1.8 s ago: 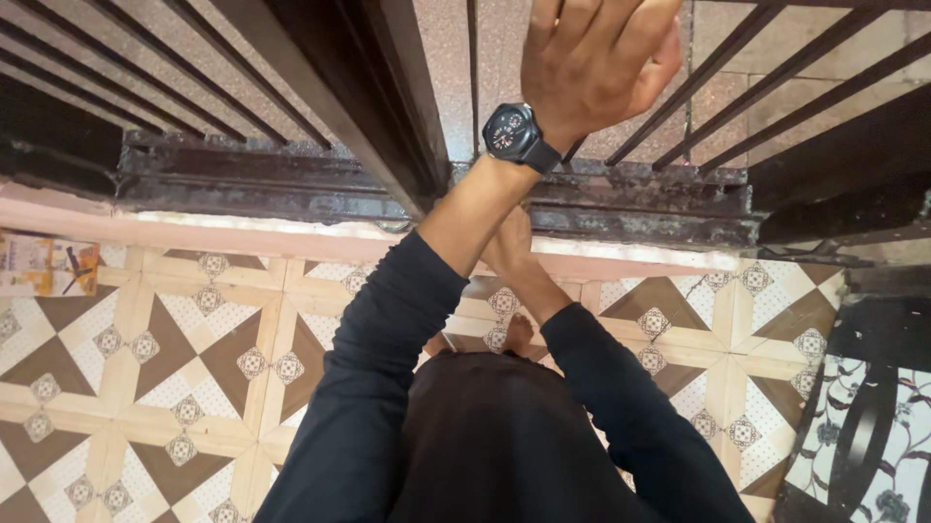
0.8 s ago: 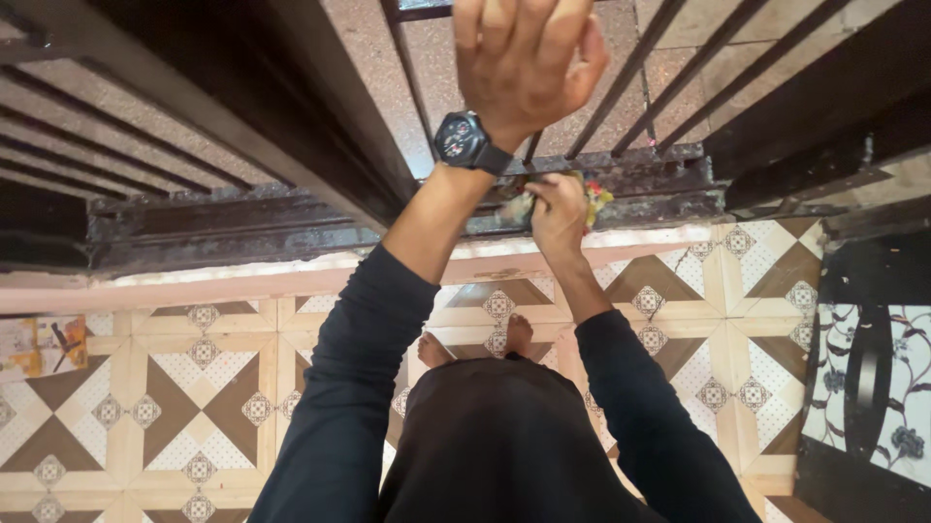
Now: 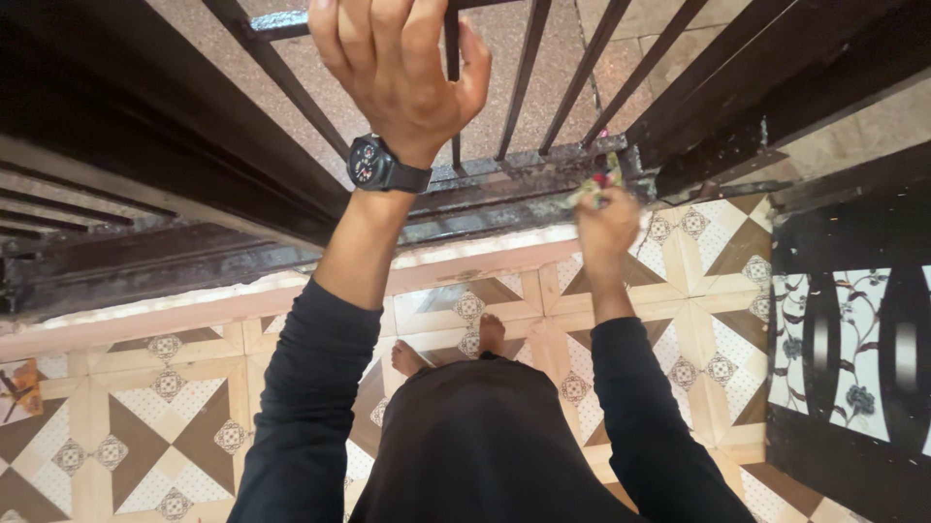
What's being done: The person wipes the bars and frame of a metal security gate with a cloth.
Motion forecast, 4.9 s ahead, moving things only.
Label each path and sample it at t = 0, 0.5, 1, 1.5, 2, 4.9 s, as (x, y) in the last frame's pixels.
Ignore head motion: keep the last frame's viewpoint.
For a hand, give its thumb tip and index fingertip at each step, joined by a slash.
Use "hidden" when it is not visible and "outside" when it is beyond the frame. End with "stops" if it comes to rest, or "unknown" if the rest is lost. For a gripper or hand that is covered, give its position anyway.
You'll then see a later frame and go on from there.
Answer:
multicolored cloth rag: (596, 186) (547, 194) (548, 193) (530, 200) (616, 156) (449, 196)
left hand: (451, 27)/outside (465, 13)/outside (470, 14)/outside (471, 15)/outside (478, 13)/outside unknown
right hand: (589, 192)/(600, 193) (556, 197)/(556, 195) (556, 195)/(564, 188) (533, 204)/(541, 191) (599, 163)/(605, 161) (464, 197)/(453, 183)

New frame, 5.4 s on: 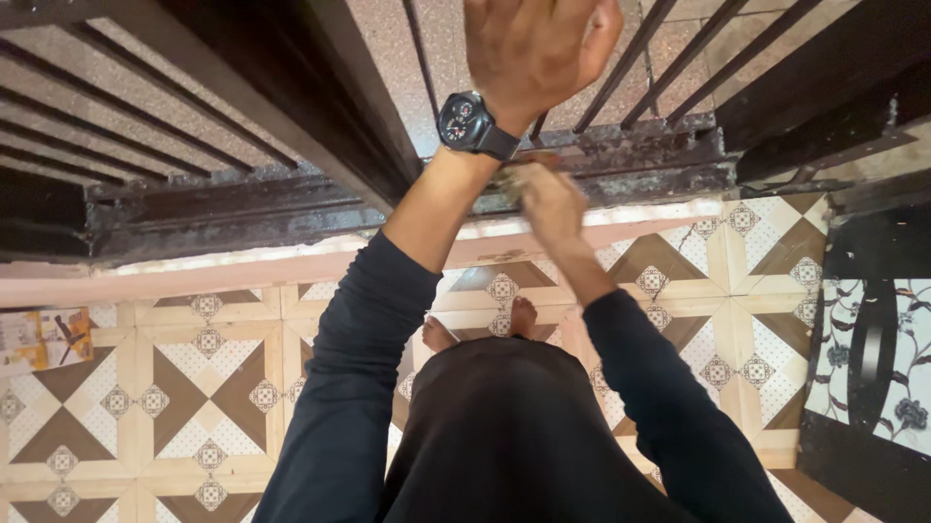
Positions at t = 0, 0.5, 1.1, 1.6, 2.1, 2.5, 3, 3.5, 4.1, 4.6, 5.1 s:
multicolored cloth rag: (518, 174) (523, 178) (588, 162) (663, 160) (698, 132) (706, 131) (700, 129) (688, 136) (676, 139) (655, 140) (681, 112)
right hand: (527, 181)/(517, 168) (540, 180)/(535, 171) (602, 163)/(602, 160) (668, 166)/(664, 153) (709, 131)/(709, 116) (715, 131)/(716, 112) (714, 121)/(716, 106) (699, 130)/(700, 117) (681, 138)/(690, 124) (659, 148)/(660, 127) (693, 96)/(698, 78)

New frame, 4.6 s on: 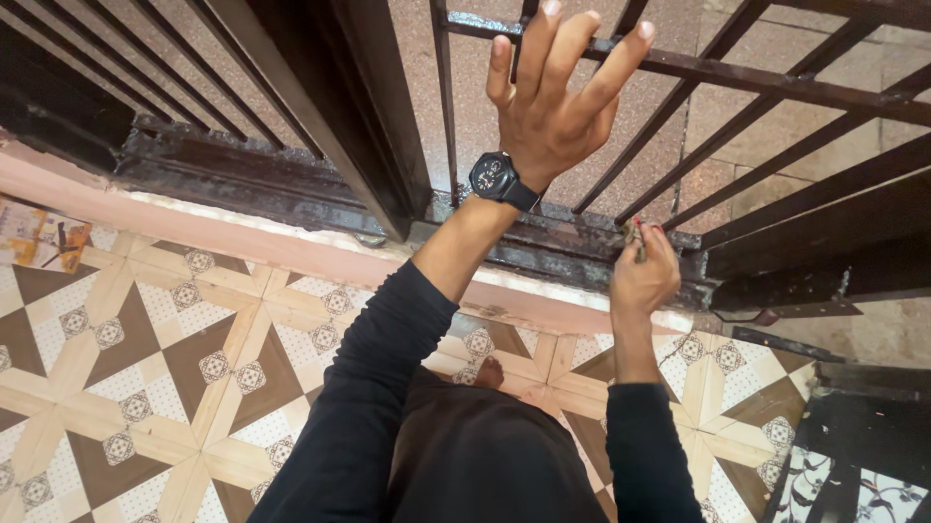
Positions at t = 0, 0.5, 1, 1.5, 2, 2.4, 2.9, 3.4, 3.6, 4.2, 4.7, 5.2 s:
multicolored cloth rag: (636, 235) (653, 217) (752, 85) (880, 112) (893, 113) (806, 105) outside (839, 34) outside (833, 37) (741, 9) outside
left hand: (599, 59)/(645, 35) (632, 62)/(634, 14) (653, 50)/(642, 18) (646, 46)/(635, 15) (646, 53)/(634, 19) (643, 54)/(633, 26) (638, 57)/(629, 31) stops
right hand: (637, 243)/(643, 225) (667, 206)/(675, 192) (750, 79)/(764, 59) (898, 85)/(925, 78) (896, 117)/(909, 87) (801, 94)/(794, 90) outside outside outside (839, 25)/(845, 7) (728, 2)/outside outside

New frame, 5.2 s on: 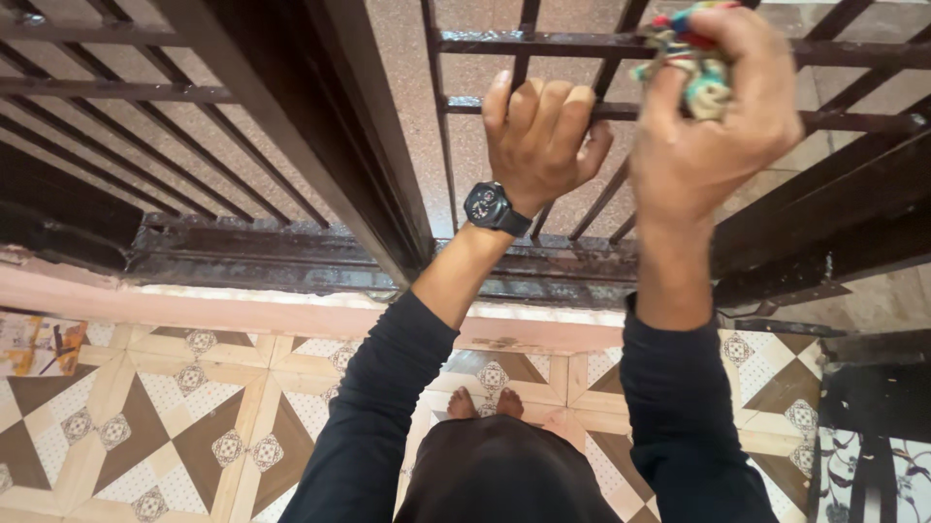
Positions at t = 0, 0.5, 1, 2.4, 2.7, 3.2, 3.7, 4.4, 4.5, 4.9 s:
multicolored cloth rag: (694, 65) (604, 67) (646, 70) (659, 82) (527, 73) (608, 70) (665, 76) (719, 83) (768, 92) (735, 95)
left hand: (598, 109)/(586, 89) (597, 113)/(580, 86) (596, 108)/(589, 87) (597, 107)/(588, 86) (574, 105)/(549, 73) (588, 108)/(573, 77) (588, 105)/(580, 80) stops
right hand: (687, 44)/(698, 13) (612, 48)/(606, 18) (636, 49)/(651, 27) (677, 62)/(660, 43) (525, 55)/(513, 42) (622, 53)/(599, 48) (678, 65)/(654, 41) (756, 80)/(720, 64) (806, 85)/(768, 74) (757, 81)/(744, 80)

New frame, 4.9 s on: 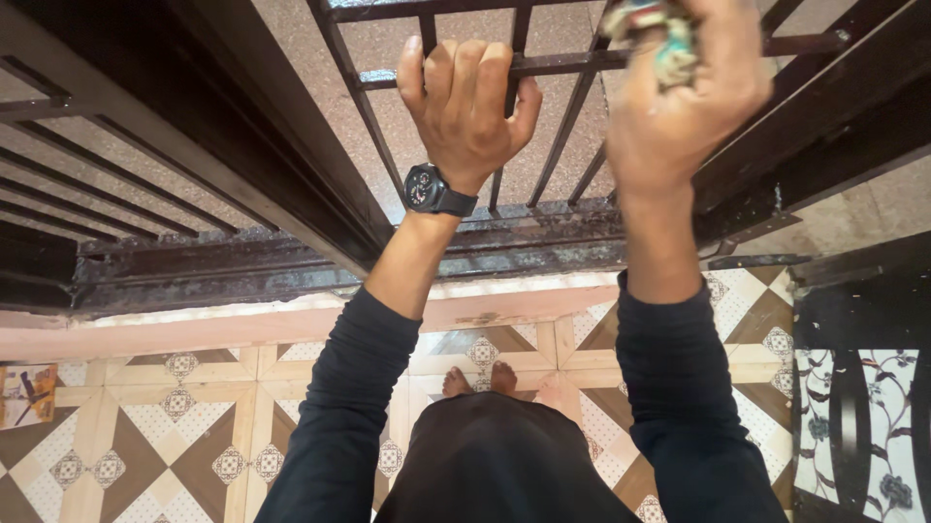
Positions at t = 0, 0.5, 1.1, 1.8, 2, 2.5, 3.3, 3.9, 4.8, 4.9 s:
multicolored cloth rag: (659, 35) (874, 15) (876, 15) (718, 57) (824, 40) (512, 64) (617, 80) (598, 95) (581, 89) (598, 79)
left hand: (521, 70)/(503, 50) (520, 70)/(500, 52) (521, 75)/(504, 55) (515, 83)/(505, 46) (512, 92)/(492, 55) (507, 116)/(426, 86) (510, 114)/(422, 79) stops
right hand: (679, 17)/(664, 17) (878, 7)/(858, 31) (902, 33)/(878, 15) (731, 61)/(714, 45) (831, 60)/(814, 29) (515, 94)/(509, 76) (612, 83)/(620, 36) (610, 81)/(598, 57) (575, 76)/(587, 61) (583, 71)/(594, 53)

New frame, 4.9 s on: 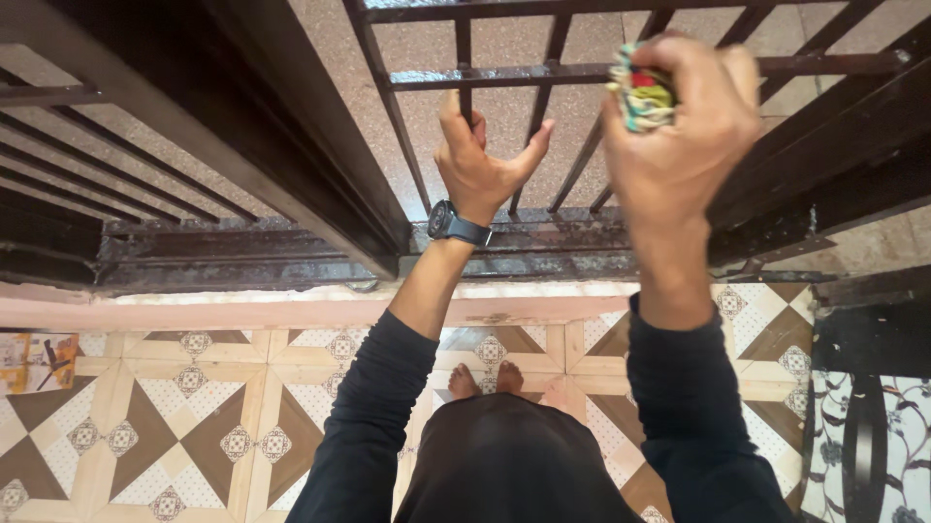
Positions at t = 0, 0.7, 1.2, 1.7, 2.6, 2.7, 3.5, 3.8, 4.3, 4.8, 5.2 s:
multicolored cloth rag: (642, 90) (620, 93) (487, 102) (657, 87) (678, 86) (759, 78) (848, 71) (724, 94) (747, 94) (750, 89) outside
left hand: (545, 123)/(456, 85) (540, 120)/(449, 80) (515, 117)/(451, 81) (542, 123)/(453, 78) stops
right hand: (625, 81)/(639, 64) (608, 75)/(616, 59) (472, 87)/(484, 67) (658, 82)/(662, 61) (668, 77)/(676, 60) (755, 69)/(761, 45) (829, 70)/(846, 45) (711, 81)/(731, 62) (719, 85)/(749, 62) (723, 77)/(759, 60) (922, 64)/outside

